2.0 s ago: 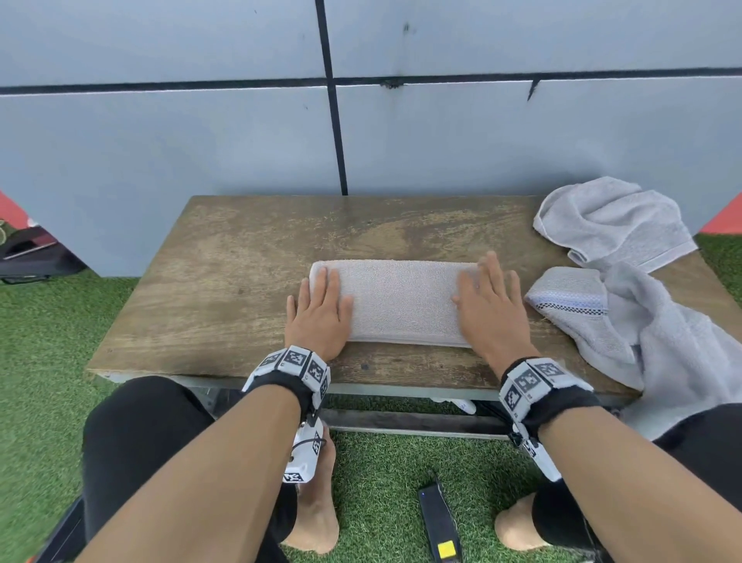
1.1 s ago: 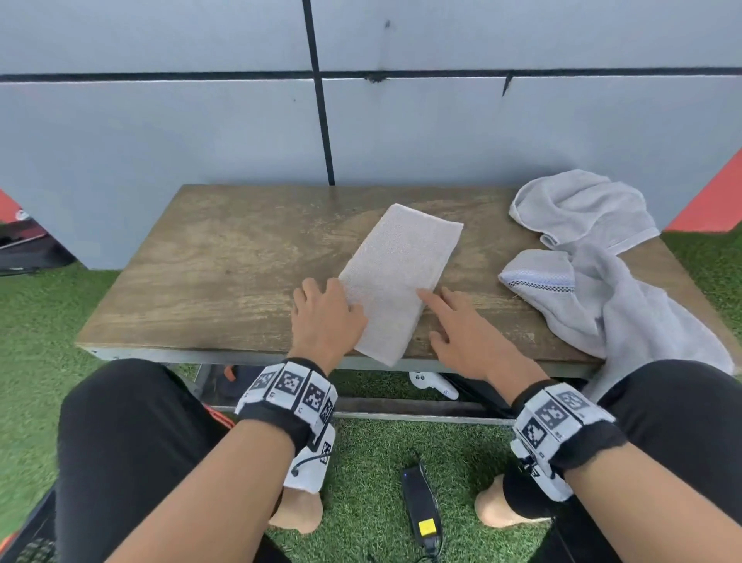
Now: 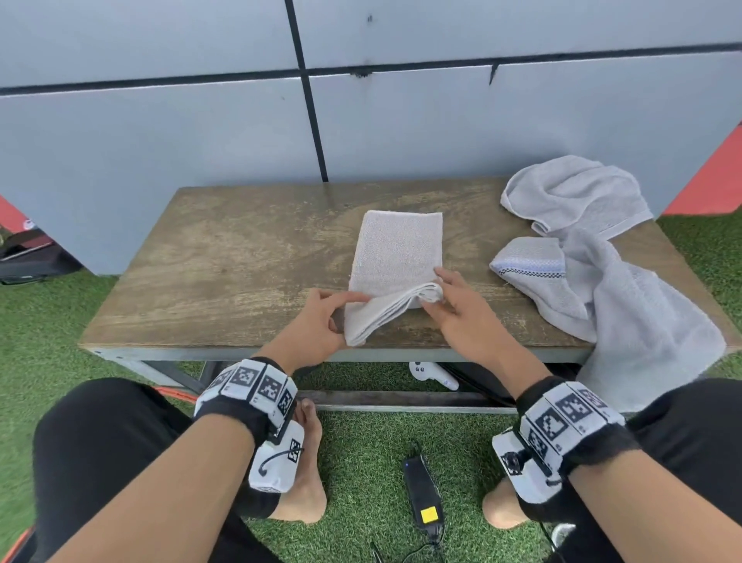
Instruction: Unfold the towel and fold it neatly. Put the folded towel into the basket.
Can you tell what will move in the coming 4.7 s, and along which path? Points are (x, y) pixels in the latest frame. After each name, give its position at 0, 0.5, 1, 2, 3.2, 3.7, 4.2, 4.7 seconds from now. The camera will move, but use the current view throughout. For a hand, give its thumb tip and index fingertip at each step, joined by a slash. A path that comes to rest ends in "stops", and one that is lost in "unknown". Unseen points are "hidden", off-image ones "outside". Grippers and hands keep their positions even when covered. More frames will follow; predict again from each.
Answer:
light grey towel with checkered stripe: (395, 274) (387, 301) (391, 297) (393, 289) (387, 288) (392, 287) (393, 298) (277, 254)
left hand: (358, 341)/(371, 298) (356, 290)/(344, 319) (360, 268)/(348, 299) (360, 249)/(349, 271) (366, 273)/(340, 244) (378, 285)/(349, 263) (379, 303)/(361, 301) (272, 265)/(276, 240)
right hand: (423, 302)/(413, 296) (417, 287)/(423, 308) (423, 282)/(425, 293) (426, 265)/(436, 284) (400, 280)/(430, 264) (412, 287)/(441, 282) (412, 300)/(432, 291) (326, 261)/(318, 246)

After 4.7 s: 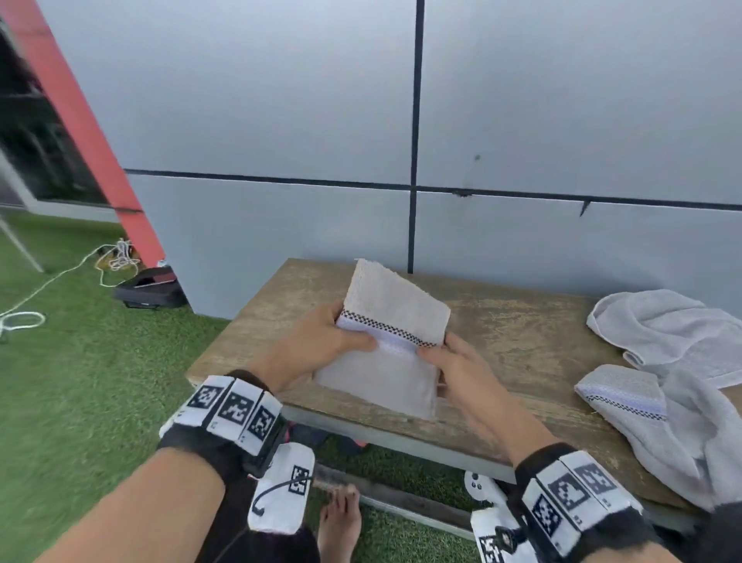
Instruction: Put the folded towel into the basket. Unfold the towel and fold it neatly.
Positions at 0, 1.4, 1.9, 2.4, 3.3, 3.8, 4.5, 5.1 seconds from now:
light grey towel with checkered stripe: (388, 339) outside outside outside outside hidden hidden hidden
light grey towel with checkered stripe: (678, 430) (678, 430) (678, 430) (678, 430) (678, 430) (678, 430) outside (635, 403)
left hand: (376, 345)/(382, 324) outside outside outside (190, 366)/(190, 377) (473, 367)/(462, 379) (601, 416)/(608, 406) (531, 322)/(523, 332)
right hand: (420, 351)/(413, 335) (171, 546)/(163, 540) outside (160, 528)/(162, 525) (248, 367)/(251, 378) (495, 377)/(496, 384) (639, 459)/(645, 434) (625, 430)/(636, 415)

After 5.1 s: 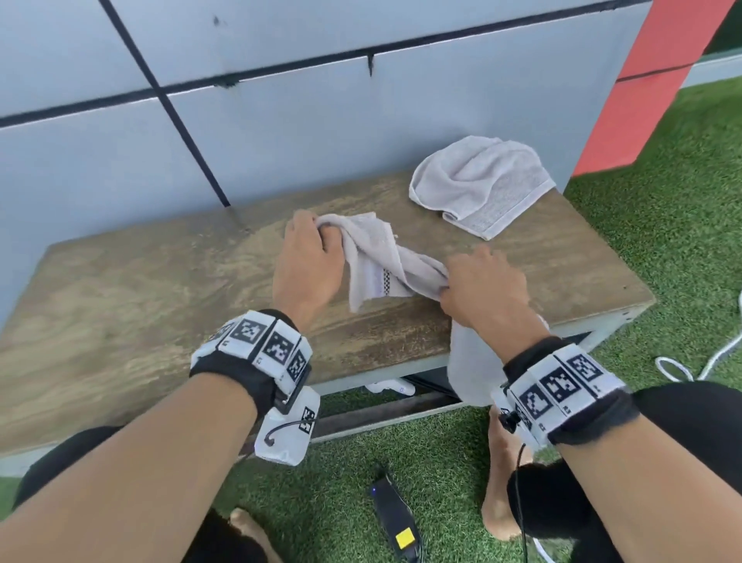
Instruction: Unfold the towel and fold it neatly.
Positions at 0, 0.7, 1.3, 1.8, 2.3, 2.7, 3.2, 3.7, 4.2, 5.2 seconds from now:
light grey towel with checkered stripe: (420, 276) (256, 260) (279, 285) (327, 289) (351, 272) (336, 285) (298, 310) (216, 321) (290, 292) (230, 77)
left hand: (329, 222)/(329, 235) (239, 281)/(223, 285) (293, 296)/(278, 272) (339, 301)/(333, 264) (326, 300)/(311, 302) (337, 299)/(317, 303) (243, 315)/(226, 320) (182, 282)/(199, 303) (302, 325)/(286, 325) (156, 88)/(160, 84)
right hand: (447, 292)/(454, 273) (273, 306)/(267, 280) (315, 234)/(305, 235) (353, 270)/(336, 232) (402, 233)/(404, 228) (372, 271)/(371, 270) (397, 248)/(397, 243) (375, 277)/(383, 282) (351, 290)/(345, 301) (323, 40)/(325, 47)

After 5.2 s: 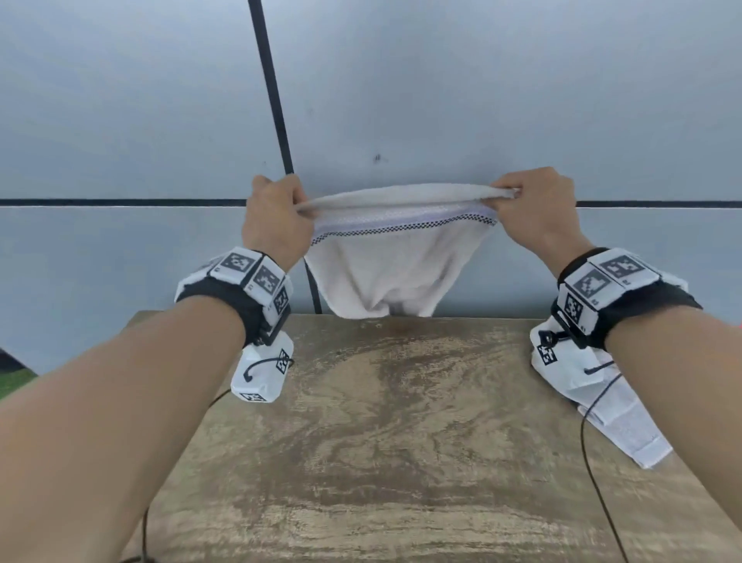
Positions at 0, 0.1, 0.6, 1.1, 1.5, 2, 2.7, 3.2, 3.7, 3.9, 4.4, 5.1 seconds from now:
light grey towel with checkered stripe: (397, 246) (398, 247) (386, 254) (391, 350) (401, 437) (402, 508) (394, 467) (395, 475) (392, 528) (394, 509) (403, 479) (402, 443)
left hand: (300, 215)/(306, 214) (295, 205)/(297, 205) (269, 202)/(294, 207) (263, 321)/(257, 333) (215, 400)/(215, 414) (243, 491)/(242, 501) (295, 498)/(280, 491) (292, 474)/(285, 498) (264, 480)/(273, 510) (277, 444)/(295, 450) (307, 429)/(287, 448) (337, 354)/(342, 335)
right hand: (487, 198)/(486, 205) (480, 196)/(482, 205) (477, 218)/(494, 214) (522, 352)/(557, 364) (584, 419)/(605, 447) (563, 530)/(580, 536) (505, 506)/(531, 531) (513, 490)/(520, 507) (509, 503)/(517, 519) (511, 461)/(516, 470) (493, 448)/(521, 470) (481, 364)/(469, 348)

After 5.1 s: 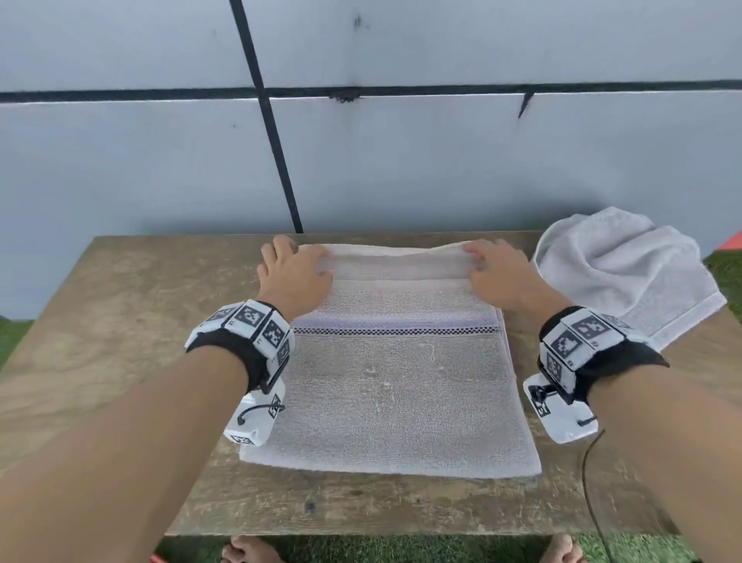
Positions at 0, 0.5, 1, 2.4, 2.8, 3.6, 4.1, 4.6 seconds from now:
light grey towel with checkered stripe: (394, 358) (393, 355) (395, 322) (404, 386) (377, 385) (399, 388) (407, 396) (402, 393)
left hand: (322, 271)/(326, 252) (318, 286)/(309, 286) (323, 221)/(319, 220) (371, 380)/(367, 354) (461, 417)/(450, 392) (461, 379)/(449, 372) (441, 373)/(429, 373) (428, 369)/(414, 369)
right hand: (476, 274)/(463, 261) (459, 293)/(469, 289) (473, 236)/(472, 237) (480, 394)/(474, 385) (462, 396)/(467, 376) (461, 364)/(462, 354) (449, 357)/(442, 346) (440, 346)/(425, 346)

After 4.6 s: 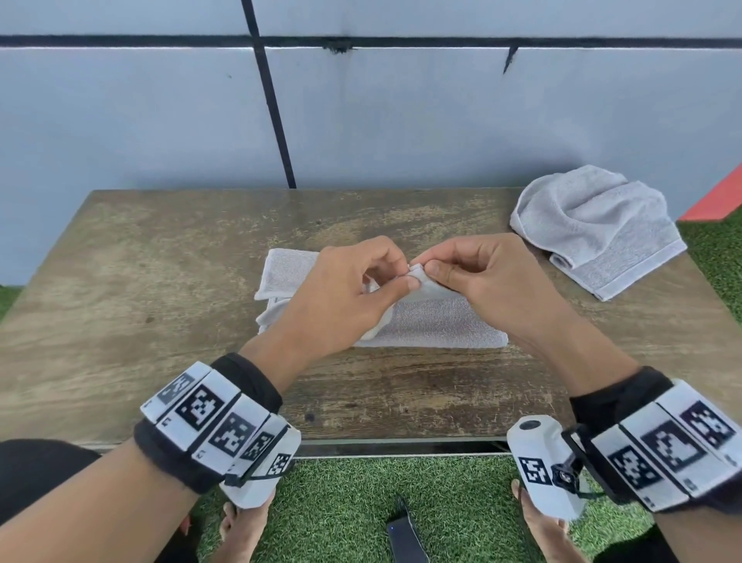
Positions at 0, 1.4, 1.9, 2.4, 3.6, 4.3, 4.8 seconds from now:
light grey towel with checkered stripe: (392, 306) (425, 309) (420, 309) (417, 312) (410, 314) (414, 292) (455, 126)
left hand: (415, 283)/(403, 284) (371, 297)/(354, 308) (335, 282)/(341, 275) (315, 329)/(308, 333) (288, 316)/(286, 312) (267, 201)/(266, 206) outside
right hand: (426, 266)/(413, 265) (522, 235)/(513, 232) (525, 236)/(517, 232) (521, 244)/(513, 241) (524, 249)/(513, 248) (591, 215)/(583, 223) outside

